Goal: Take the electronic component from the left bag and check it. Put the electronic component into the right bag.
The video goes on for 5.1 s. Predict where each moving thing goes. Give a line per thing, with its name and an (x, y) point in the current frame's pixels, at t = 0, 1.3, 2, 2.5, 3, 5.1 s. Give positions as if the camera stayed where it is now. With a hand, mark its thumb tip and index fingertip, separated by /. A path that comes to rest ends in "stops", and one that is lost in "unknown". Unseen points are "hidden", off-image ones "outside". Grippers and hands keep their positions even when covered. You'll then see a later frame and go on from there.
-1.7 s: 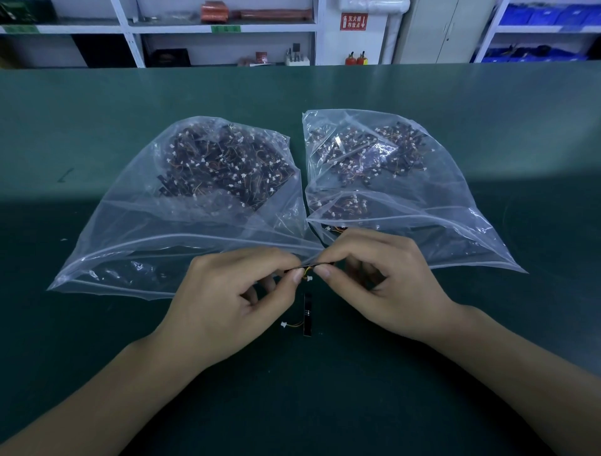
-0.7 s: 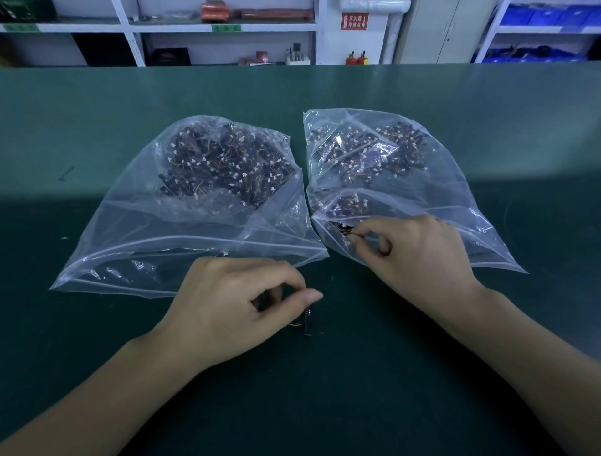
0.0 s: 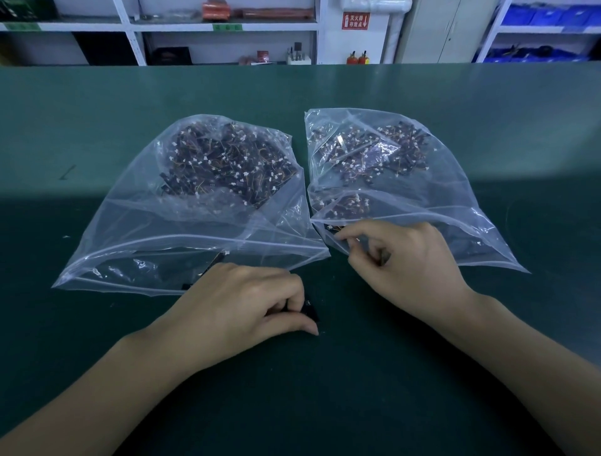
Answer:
black circuit strip with wire and white plug: (309, 310) (312, 268) (312, 270) (327, 265) (360, 228) hidden
left hand: (320, 326)/(284, 315) (297, 261)/(295, 268) (297, 264)/(295, 273) (300, 263)/(285, 274) (288, 254)/(257, 293) unknown
right hand: (357, 243)/(341, 237) (328, 263)/(325, 260) (328, 262)/(325, 265) (345, 255)/(346, 265) (372, 230)/(376, 235) (351, 252)/(339, 262)

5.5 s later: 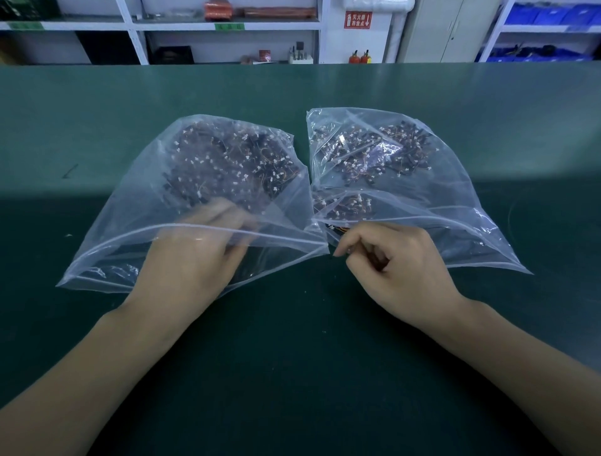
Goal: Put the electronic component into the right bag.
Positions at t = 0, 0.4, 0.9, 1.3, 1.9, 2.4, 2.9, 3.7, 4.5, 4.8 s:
black circuit strip with wire and white plug: hidden hidden (319, 264) (315, 260) (314, 262) (327, 257) (367, 235) hidden hidden hidden
black circuit strip with wire and white plug: hidden hidden hidden (267, 319) (267, 319) (267, 319) (267, 319) (267, 319) (267, 319) (278, 311)
left hand: (249, 224)/(258, 222) (252, 244)/(271, 247) (297, 260)/(307, 252) (296, 254)/(294, 256) (298, 260)/(298, 262) (305, 265)/(297, 256) (299, 258)/(283, 285) (284, 258)/(263, 292) (295, 316)/(289, 310) (282, 299)/(292, 303)
right hand: (355, 249)/(341, 254) (357, 242)/(341, 232) (326, 259)/(323, 252) (329, 259)/(326, 258) (328, 262)/(327, 265) (339, 258)/(349, 267) (366, 240)/(376, 243) (372, 236)/(345, 221) (350, 251)/(329, 251) (336, 268)/(311, 266)

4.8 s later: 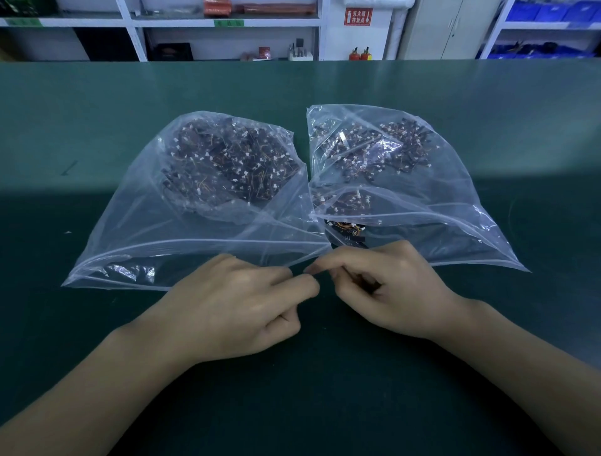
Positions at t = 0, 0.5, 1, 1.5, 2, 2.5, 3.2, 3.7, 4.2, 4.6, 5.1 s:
black circuit strip with wire and white plug: (287, 297) (299, 283) (306, 276) (319, 272) (327, 288) (326, 293) (311, 266) (318, 273) (319, 278) (306, 247) (310, 250)
black circuit strip with wire and white plug: (279, 307) (298, 293) (310, 279) (326, 271) (326, 257) (330, 264) (319, 262) (334, 271) (336, 259) (343, 268) (369, 254)
left hand: (282, 296)/(292, 300) (281, 246)/(291, 240) (296, 255)/(298, 244) (304, 273)/(305, 267) (309, 276)/(316, 275) (309, 286)/(315, 287) (294, 263)/(298, 266) (296, 265)/(300, 265) (297, 272)/(301, 272) (284, 247)/(291, 238) (287, 245)/(292, 238)
right hand: (336, 265)/(311, 263) (311, 292)/(301, 271) (317, 275)/(311, 258) (332, 252)/(331, 262) (328, 250)/(325, 258) (333, 249)/(326, 258) (329, 253)/(324, 255) (335, 252)/(338, 260) (337, 237)/(338, 247) (343, 234)/(348, 258) (321, 256)/(325, 250)

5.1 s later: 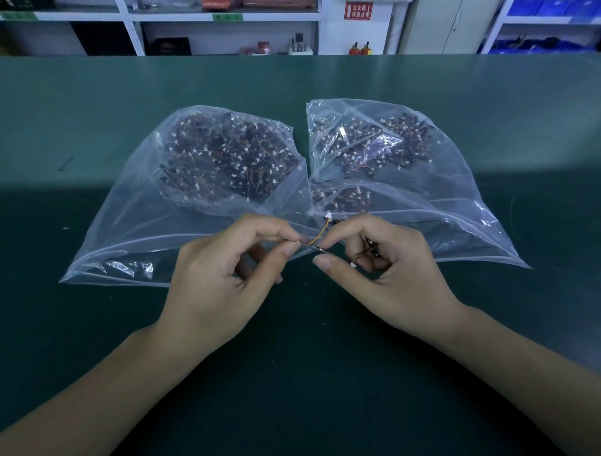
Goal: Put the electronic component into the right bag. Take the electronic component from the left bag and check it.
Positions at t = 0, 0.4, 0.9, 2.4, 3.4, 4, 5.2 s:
black circuit strip with wire and white plug: (310, 245) (312, 246) (312, 251) (337, 222) hidden hidden hidden
black circuit strip with wire and white plug: (370, 249) (373, 251) (369, 251) (361, 259) hidden (307, 249) (357, 241)
left hand: (287, 241)/(291, 233) (293, 248)/(296, 241) (296, 252)/(298, 247) (294, 253)/(296, 254) (309, 264)/(301, 264) (288, 241)/(288, 247) (291, 242)/(278, 269)
right hand: (321, 252)/(324, 246) (326, 248)/(330, 244) (324, 255)/(330, 253) (368, 240)/(332, 218) (309, 279)/(287, 218) (325, 247)/(316, 252) (375, 231)/(374, 243)

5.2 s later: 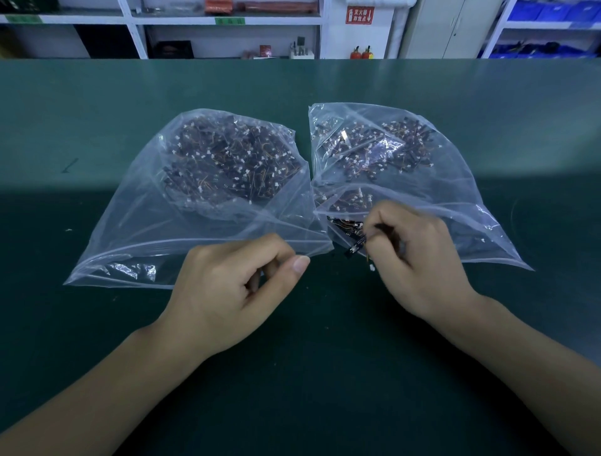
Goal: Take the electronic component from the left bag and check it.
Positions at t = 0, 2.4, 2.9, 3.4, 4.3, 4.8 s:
left hand: (294, 246)/(280, 272) (246, 234)/(234, 206) unknown
right hand: (378, 235)/(376, 246) (344, 259)/(335, 262) (343, 268)/(335, 271) (337, 266)/(324, 270) (339, 262)/(322, 260) (324, 266)/(318, 245)

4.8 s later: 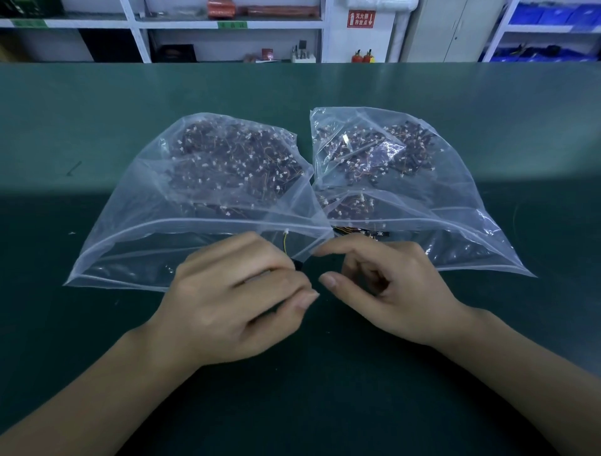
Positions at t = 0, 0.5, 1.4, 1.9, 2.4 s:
black circuit strip with wire and white plug: hidden (315, 260) (321, 259) (321, 261) (353, 241)
right hand: (326, 271)/(320, 249) (335, 257)/(328, 260) (339, 254)/(334, 248) (337, 253)/(334, 252) (363, 255)/(364, 256)

